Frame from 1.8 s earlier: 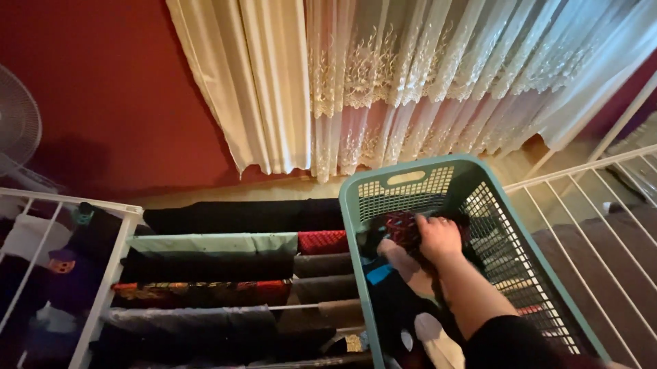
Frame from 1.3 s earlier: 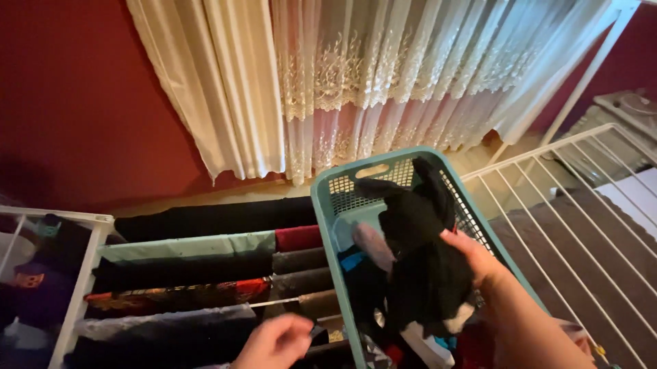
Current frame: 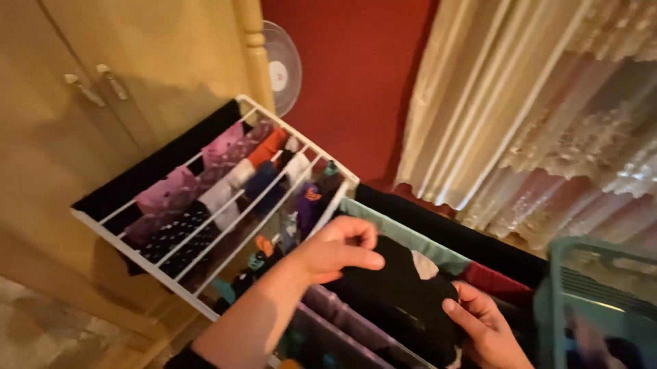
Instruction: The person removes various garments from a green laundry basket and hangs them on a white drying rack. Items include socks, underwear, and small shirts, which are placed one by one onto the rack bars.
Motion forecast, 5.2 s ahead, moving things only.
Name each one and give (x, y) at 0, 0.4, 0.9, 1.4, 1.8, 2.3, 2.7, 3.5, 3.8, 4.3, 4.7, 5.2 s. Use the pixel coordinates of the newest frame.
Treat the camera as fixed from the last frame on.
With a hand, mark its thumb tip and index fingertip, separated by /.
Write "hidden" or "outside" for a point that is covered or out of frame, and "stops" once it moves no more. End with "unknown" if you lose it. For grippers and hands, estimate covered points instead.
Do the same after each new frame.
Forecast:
black sock with beige patches: (400, 297) (302, 226) (307, 169) (286, 169) (289, 173) (276, 156) (287, 156) stops
left hand: (381, 261)/(358, 252) (265, 175)/(265, 168) (268, 196)/(272, 190) (272, 140)/(281, 142) (271, 147)/(270, 150) (274, 151)/(283, 167) (243, 179)/(248, 185) (358, 271)/(358, 258) (415, 310)/(410, 300) (475, 349)/(471, 333) (505, 362)/(500, 347) outside
right hand: (445, 302)/(437, 302) (323, 227)/(320, 200) (282, 134)/(279, 122) (299, 179)/(302, 170) (300, 176)/(310, 172) (331, 196)/(326, 194) (366, 248)/(361, 245) outside outside outside outside outside

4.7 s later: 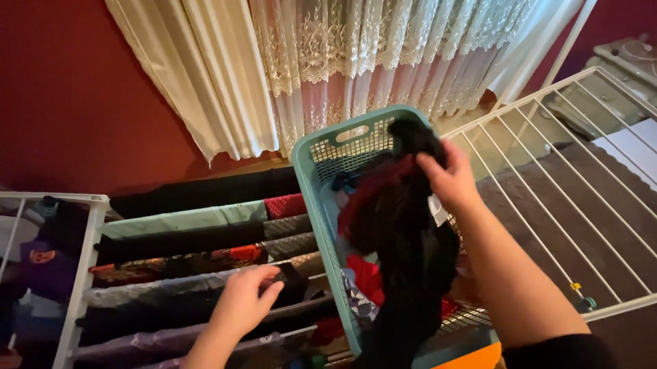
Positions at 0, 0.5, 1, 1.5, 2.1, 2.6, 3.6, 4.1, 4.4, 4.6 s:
purple and white argyle sock: (359, 302) (361, 264) (363, 217) (343, 169) (334, 203) stops
small black underwear: hidden hidden hidden hidden (394, 210) (367, 206) (208, 368) outside outside hidden
left hand: (282, 284)/(280, 271) (350, 313)/(360, 311) (352, 191)/(358, 172) (323, 135)/(332, 128) (376, 174)/(375, 150) (349, 172)/(333, 176) outside outside outside outside
right hand: (418, 160)/(423, 157) (446, 138)/(447, 128) (466, 137)/(479, 130) (410, 188)/(418, 186) (389, 175)/(387, 170) (392, 193)/(394, 190) (306, 319)/(301, 287) outside outside outside

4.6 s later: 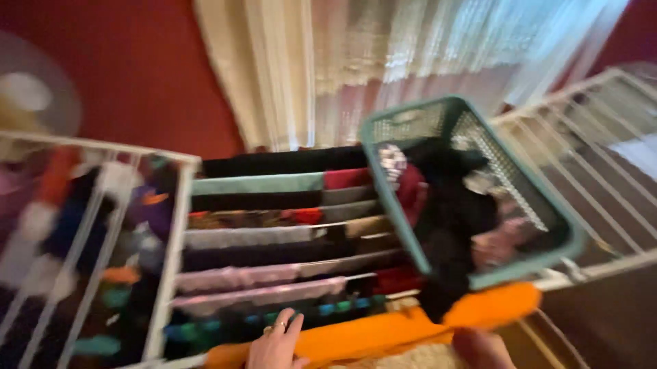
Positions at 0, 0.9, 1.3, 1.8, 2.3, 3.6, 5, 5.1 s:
white drying rack: (344, 231) (359, 231) (385, 259) (368, 253) (382, 258) (637, 352) stops
left hand: (303, 359)/(300, 318) (314, 347)/(310, 331) outside/(296, 328) (274, 367)/(272, 317) outside outside outside outside
right hand: (454, 344)/(455, 341) (554, 330)/(551, 329) outside outside outside unknown

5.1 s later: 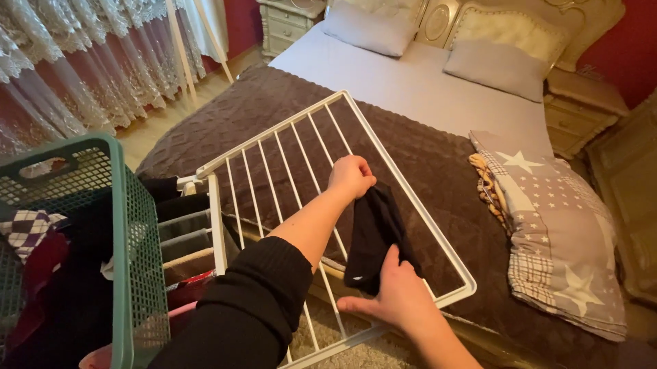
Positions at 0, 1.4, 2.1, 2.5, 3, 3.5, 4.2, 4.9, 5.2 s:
black underwear: outside outside outside outside outside outside (40, 300) (294, 187) (333, 187)
left hand: (373, 178)/(369, 182) (366, 177)/(365, 184) (65, 253)/(58, 248) outside outside outside outside (160, 122)/(149, 111) (220, 162)/(230, 149)
right hand: (336, 312)/(396, 249) (422, 284)/(443, 296) (293, 299)/(300, 301) (174, 357)/(187, 349) outside outside (239, 269)/(252, 259) (422, 167)/(435, 159) (420, 107)/(427, 96)

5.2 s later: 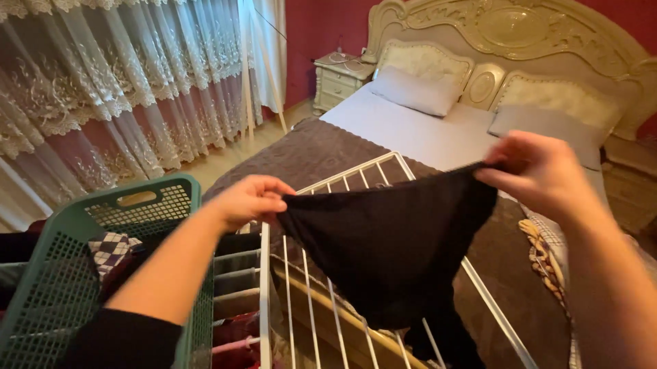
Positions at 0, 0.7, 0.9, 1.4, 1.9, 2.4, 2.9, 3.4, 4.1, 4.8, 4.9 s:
black underwear: (388, 246) (367, 235) (366, 236) (369, 225) (364, 225) (362, 226) (371, 223) stops
black underwear: hidden hidden hidden hidden hidden hidden hidden hidden (143, 306) outside outside
left hand: (285, 210)/(293, 199) (374, 180)/(372, 176) (379, 191)/(370, 184) (379, 182)/(376, 183) (374, 180)/(367, 186) (364, 207)/(365, 202) (365, 163)/(365, 186) (336, 147)/(345, 171) (166, 332)/(143, 337) outside outside
right hand: (478, 179)/(485, 169) (395, 234)/(398, 219) (390, 278)/(391, 265) (391, 272)/(412, 271) (381, 269)/(392, 244) (378, 295)/(388, 257) (378, 299)/(386, 255) (380, 300)/(384, 260) (225, 359)/(240, 316) outside/(186, 343) outside/(187, 345)

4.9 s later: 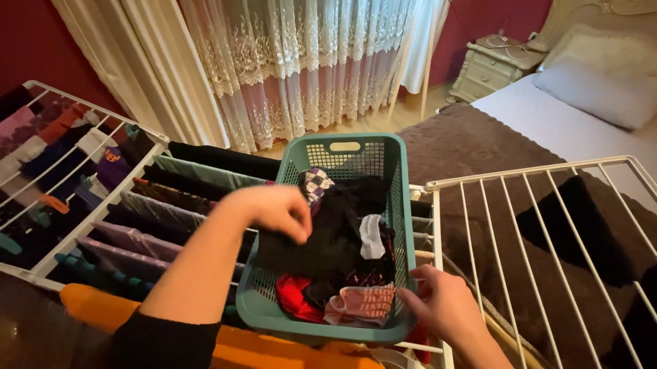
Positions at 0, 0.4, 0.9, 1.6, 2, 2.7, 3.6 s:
black underwear: (303, 246) (327, 252) (377, 249) (565, 290) outside (629, 331) (575, 306)
left hand: (303, 237)/(304, 236) (337, 224)/(331, 222) (410, 194)/(430, 181) (572, 236)/(570, 231) (522, 275)/(521, 269) (479, 264)/(476, 264) (593, 245)/(574, 245)
right hand: (398, 294)/(413, 278) (410, 311)/(414, 293) (425, 258)/(429, 226) outside outside outside (595, 334)/(600, 329)

